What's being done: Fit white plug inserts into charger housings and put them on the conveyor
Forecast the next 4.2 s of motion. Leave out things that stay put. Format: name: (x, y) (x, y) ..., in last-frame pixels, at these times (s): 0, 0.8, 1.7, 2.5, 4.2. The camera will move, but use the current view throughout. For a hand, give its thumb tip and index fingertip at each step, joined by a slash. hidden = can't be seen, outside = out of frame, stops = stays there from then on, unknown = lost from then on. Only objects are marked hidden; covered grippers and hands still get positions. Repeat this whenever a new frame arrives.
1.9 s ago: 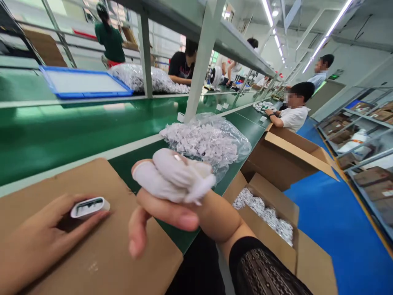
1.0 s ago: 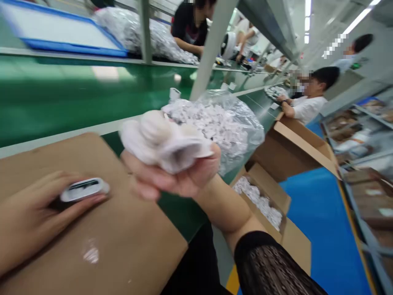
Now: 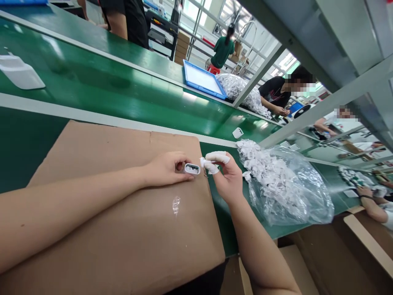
white charger housing: (192, 170) (188, 169) (184, 152) hidden hidden
white plug insert: (203, 163) (191, 168) (186, 148) hidden hidden
left hand: (194, 178)/(192, 168) (194, 177)/(191, 173) (188, 157)/(184, 152) (201, 148)/(208, 146) unknown
right hand: (207, 164)/(207, 160) (198, 169)/(190, 162) (191, 161)/(204, 141) (199, 151)/(195, 159) (233, 154)/(245, 157)

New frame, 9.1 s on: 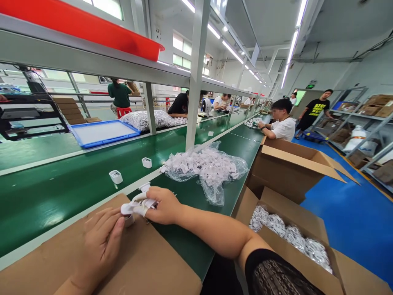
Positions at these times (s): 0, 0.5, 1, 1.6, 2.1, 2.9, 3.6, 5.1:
white charger housing: (115, 176) (115, 176) (87, 196) (80, 283) (76, 287) (86, 282) (90, 282) (58, 212)
white plug insert: (128, 209) (150, 200) (146, 196) (130, 230) (140, 215) (107, 261) (110, 261) (52, 210)
left hand: (120, 223)/(127, 219) (104, 211)/(106, 209) (95, 196)/(96, 185) (125, 256)/(120, 250) (127, 260)/(122, 248) (127, 258)/(127, 252) (126, 258)/(124, 259) (64, 201)/(43, 201)
right hand: (137, 212)/(136, 204) (158, 199)/(156, 197) (154, 196)/(151, 194) (144, 222)/(137, 220) (148, 215)/(143, 202) (129, 245)/(116, 244) (135, 245)/(120, 250) (167, 211)/(164, 211)

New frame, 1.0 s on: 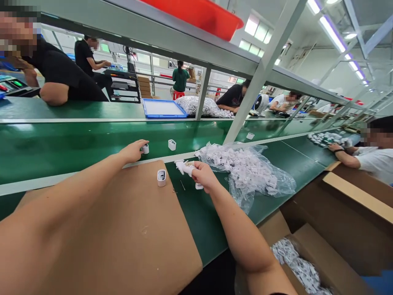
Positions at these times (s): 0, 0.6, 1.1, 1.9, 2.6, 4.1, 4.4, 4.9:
white charger housing: (145, 148) (135, 202) (134, 204) (137, 204) (137, 206) (128, 152) (113, 157) (113, 157)
white charger housing: (172, 145) (172, 145) (172, 145) (172, 145) (172, 145) (172, 145) (80, 163) (92, 169)
white plug insert: (182, 167) (165, 187) (173, 180) (145, 200) (145, 201) (126, 149) (110, 154) (110, 154)
white plug insert: hidden hidden hidden hidden hidden (187, 184) (186, 186) (180, 188)
left hand: (147, 153)/(149, 145) (155, 204)/(153, 198) (155, 208)/(154, 198) (156, 207)/(156, 203) (155, 206)/(154, 206) (130, 148)/(121, 143) (94, 148)/(72, 143) (119, 162)/(107, 158)
right hand: (186, 171)/(183, 169) (174, 187)/(169, 183) (178, 184)/(177, 172) (159, 198)/(152, 192) (162, 201)/(152, 198) (191, 189)/(189, 187) (190, 192)/(188, 193) (182, 192)/(179, 180)

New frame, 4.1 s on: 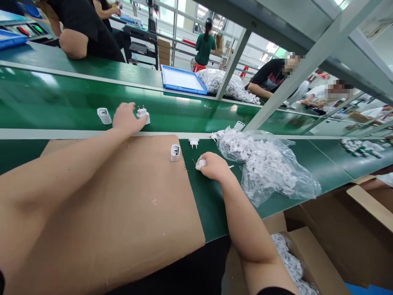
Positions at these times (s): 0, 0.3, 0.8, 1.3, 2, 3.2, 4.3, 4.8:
white charger housing: (175, 152) (175, 152) (175, 152) (175, 152) (175, 152) (175, 152) (171, 154) (166, 166)
white charger housing: (144, 117) (129, 118) stops
white charger housing: (104, 116) (94, 117) (106, 125) (152, 177) (144, 176) (138, 138) (100, 121) (100, 121)
white plug insert: (142, 112) (126, 113) stops
white plug insert: (201, 164) (199, 167) (191, 172) (165, 179) (106, 177) (138, 132) (96, 115) (96, 115)
white plug insert: hidden hidden hidden hidden hidden (205, 166) (194, 156) (188, 161)
left hand: (145, 115)/(136, 108) (108, 107)/(88, 98) (134, 127)/(122, 121) (170, 183)/(163, 171) (167, 181)/(168, 174) (155, 139)/(146, 142) (174, 158)/(174, 154) (170, 172)/(169, 165)
right hand: (202, 170)/(200, 168) (201, 173)/(199, 173) (195, 171)/(192, 158) (181, 179)/(183, 168) (174, 171)/(168, 171) (204, 139)/(204, 140) (197, 162)/(199, 157) (195, 163)/(192, 160)

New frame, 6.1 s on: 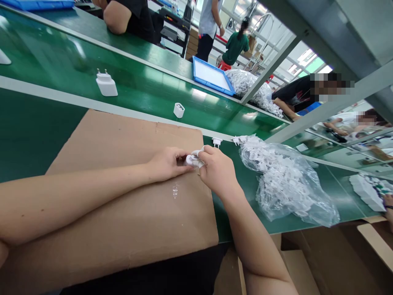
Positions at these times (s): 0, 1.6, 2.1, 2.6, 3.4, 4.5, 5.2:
white charger housing: (190, 161) (196, 157) (185, 105) (83, 82) stops
white charger housing: (179, 110) (179, 110) (179, 110) (183, 130) (189, 165) (189, 165) (172, 101)
white plug insert: (193, 159) (199, 153) (188, 99) (76, 70) stops
white plug insert: hidden (217, 165) (220, 153) (220, 153) (202, 157) (192, 162) (173, 97)
left hand: (195, 169)/(195, 161) (193, 154)/(186, 153) (180, 104)/(165, 89) unknown
right hand: (206, 164)/(197, 163) (202, 162)/(208, 144) (214, 157)/(215, 151) (215, 155)/(214, 144) (204, 158)/(203, 150) (199, 167)/(192, 165) unknown

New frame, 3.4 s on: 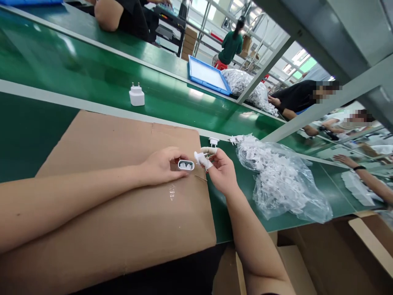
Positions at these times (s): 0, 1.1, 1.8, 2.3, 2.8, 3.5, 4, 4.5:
white charger housing: (186, 166) (186, 166) (169, 101) (154, 101) (154, 101) (154, 101) hidden hidden
white plug insert: (200, 157) (189, 163) (169, 97) (153, 94) (153, 94) (153, 94) hidden hidden
thin small stick: (201, 179) (201, 179) (201, 179) (200, 178) (189, 167) (188, 160) hidden hidden
left hand: (190, 175)/(191, 162) (189, 170)/(183, 167) (175, 109)/(166, 107) (168, 110)/(151, 89) (183, 148)/(183, 146) (190, 158)/(183, 167) unknown
right hand: (201, 159)/(200, 150) (196, 168)/(189, 165) unknown

